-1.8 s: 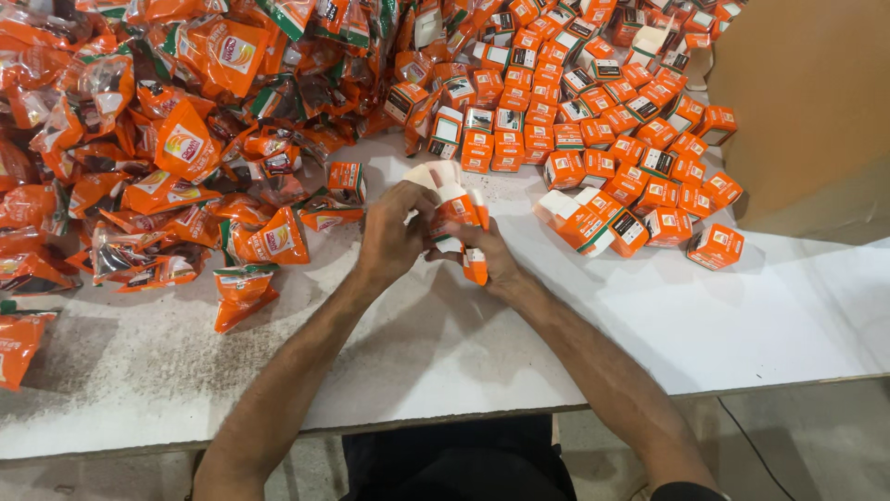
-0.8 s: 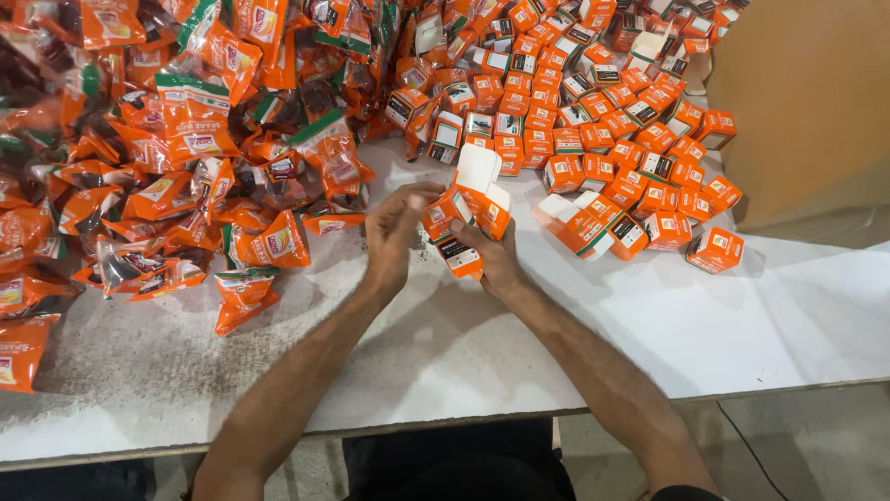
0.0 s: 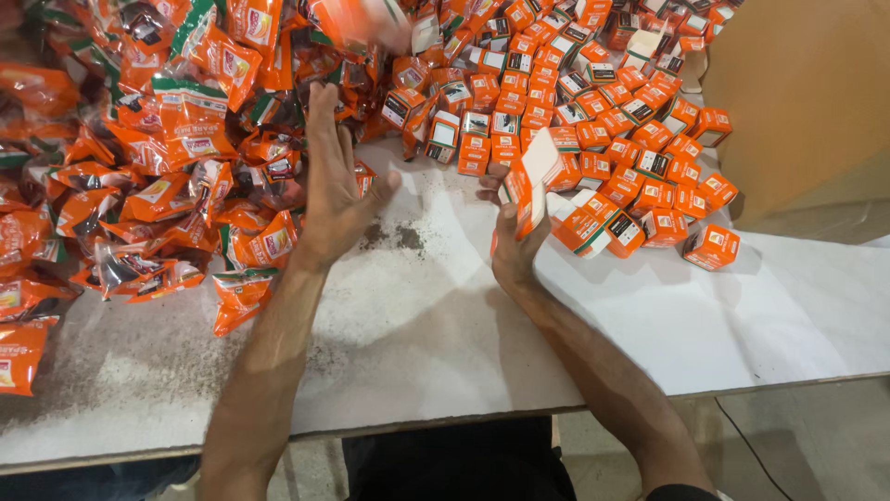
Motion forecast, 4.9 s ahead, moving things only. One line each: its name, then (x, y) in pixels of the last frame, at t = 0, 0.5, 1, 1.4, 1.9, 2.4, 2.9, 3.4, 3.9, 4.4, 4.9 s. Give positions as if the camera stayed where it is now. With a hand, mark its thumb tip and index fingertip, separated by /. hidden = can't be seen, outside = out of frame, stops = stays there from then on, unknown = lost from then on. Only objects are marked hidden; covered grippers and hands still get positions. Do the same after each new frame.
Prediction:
small orange carton: hidden (449, 213) (467, 233) (453, 228) (453, 239) (454, 213) (449, 26) (438, 32) stops
small orange carton: hidden hidden hidden hidden hidden hidden (459, 217) (458, 243) (442, 221) (447, 241) (430, 194)
thin bunch of flat orange cartons: (526, 188) (472, 232) (486, 202) (479, 198) (478, 198) (472, 198) (477, 224) (474, 203) (459, 207) (474, 204) (490, 206)
left hand: (403, 188)/(362, 133) (439, 224)/(434, 204) (429, 211)/(423, 197) (429, 213)/(426, 207) (430, 206)/(432, 197) (439, 210)/(436, 212) (441, 221)/(445, 182) (430, 214)/(426, 186) (423, 200)/(428, 210) (425, 200)/(427, 196) (422, 198)/(408, 194)
right hand: (504, 202)/(505, 166) (452, 223)/(433, 219) (469, 216)/(444, 210) (447, 231)/(446, 204) (453, 228)/(449, 195) (453, 225)/(461, 188) (465, 218)/(451, 197) (460, 221)/(447, 203) (434, 247)/(442, 203) (452, 225)/(451, 201) (456, 231)/(475, 185)

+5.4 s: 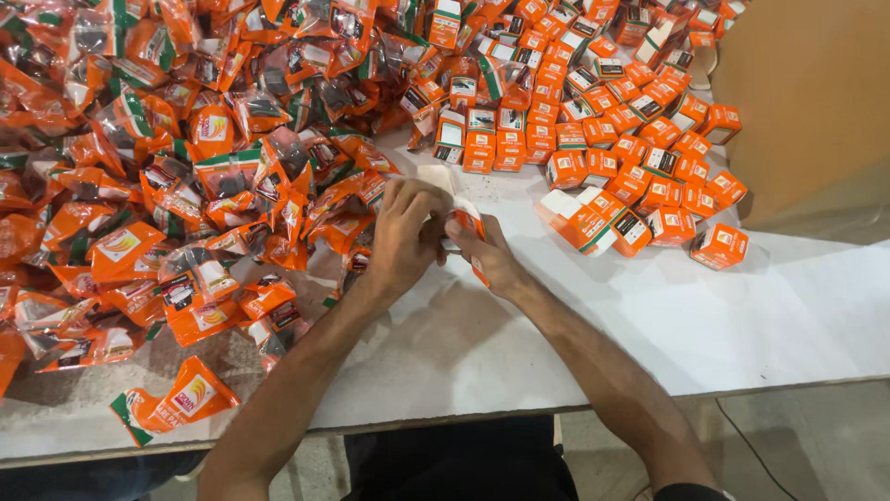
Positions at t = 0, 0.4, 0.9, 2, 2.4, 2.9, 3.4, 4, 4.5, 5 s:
small orange carton: (449, 216) (466, 234) (451, 219) (410, 165) hidden hidden hidden hidden hidden hidden
small orange carton: hidden hidden hidden hidden (466, 225) (456, 244) (454, 223) (452, 227) (456, 238) (355, 114)
thin bunch of flat orange cartons: (474, 234) (485, 206) (471, 208) (503, 197) hidden hidden hidden hidden hidden hidden
left hand: (436, 225)/(442, 202) (435, 204)/(427, 191) (430, 202)/(432, 217) (414, 189)/(399, 177) (438, 220)/(450, 190) (434, 213)/(431, 184) (424, 211)/(422, 187) (430, 206)/(426, 185) (435, 207)/(443, 197) (373, 176)/(350, 150)
right hand: (456, 223)/(436, 221) (473, 214)/(448, 205) (441, 239)/(447, 204) (461, 222)/(482, 180) (459, 225)/(441, 212) (454, 223)/(447, 190) (444, 239)/(456, 188) (438, 246)/(452, 188) (460, 225)/(459, 184) (453, 247)/(487, 157)

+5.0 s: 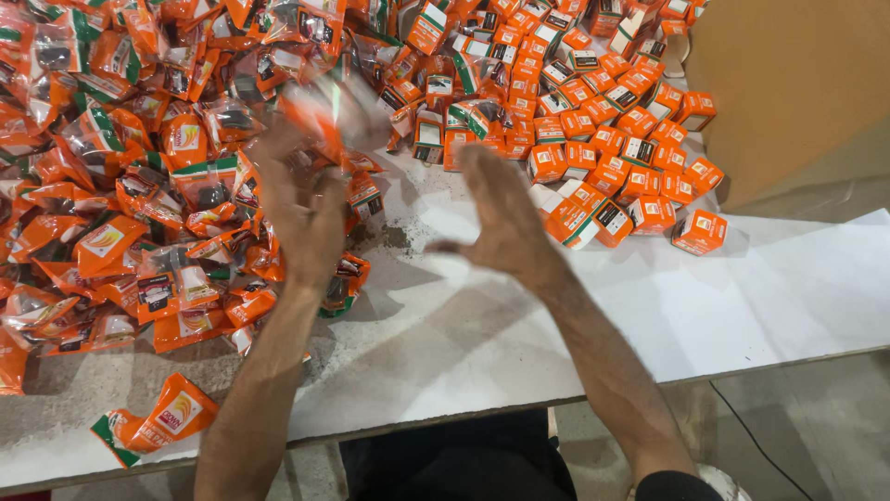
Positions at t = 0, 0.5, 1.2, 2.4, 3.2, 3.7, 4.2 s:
thick stack of flat orange cartons: (584, 214) (519, 228) (483, 196) (488, 181) (505, 238) (529, 194) (489, 253)
left hand: (354, 179)/(328, 154) (425, 212)/(421, 194) (423, 217)/(427, 223) (482, 306)/(489, 291) (443, 226)/(445, 251) (441, 242)/(463, 205) (460, 262)/(451, 216)
right hand: (438, 246)/(467, 155) (511, 249)/(504, 168) (467, 209)/(465, 172) (504, 180)/(505, 154) (519, 225)/(485, 200) (553, 174)/(544, 166) (491, 223)/(428, 203)

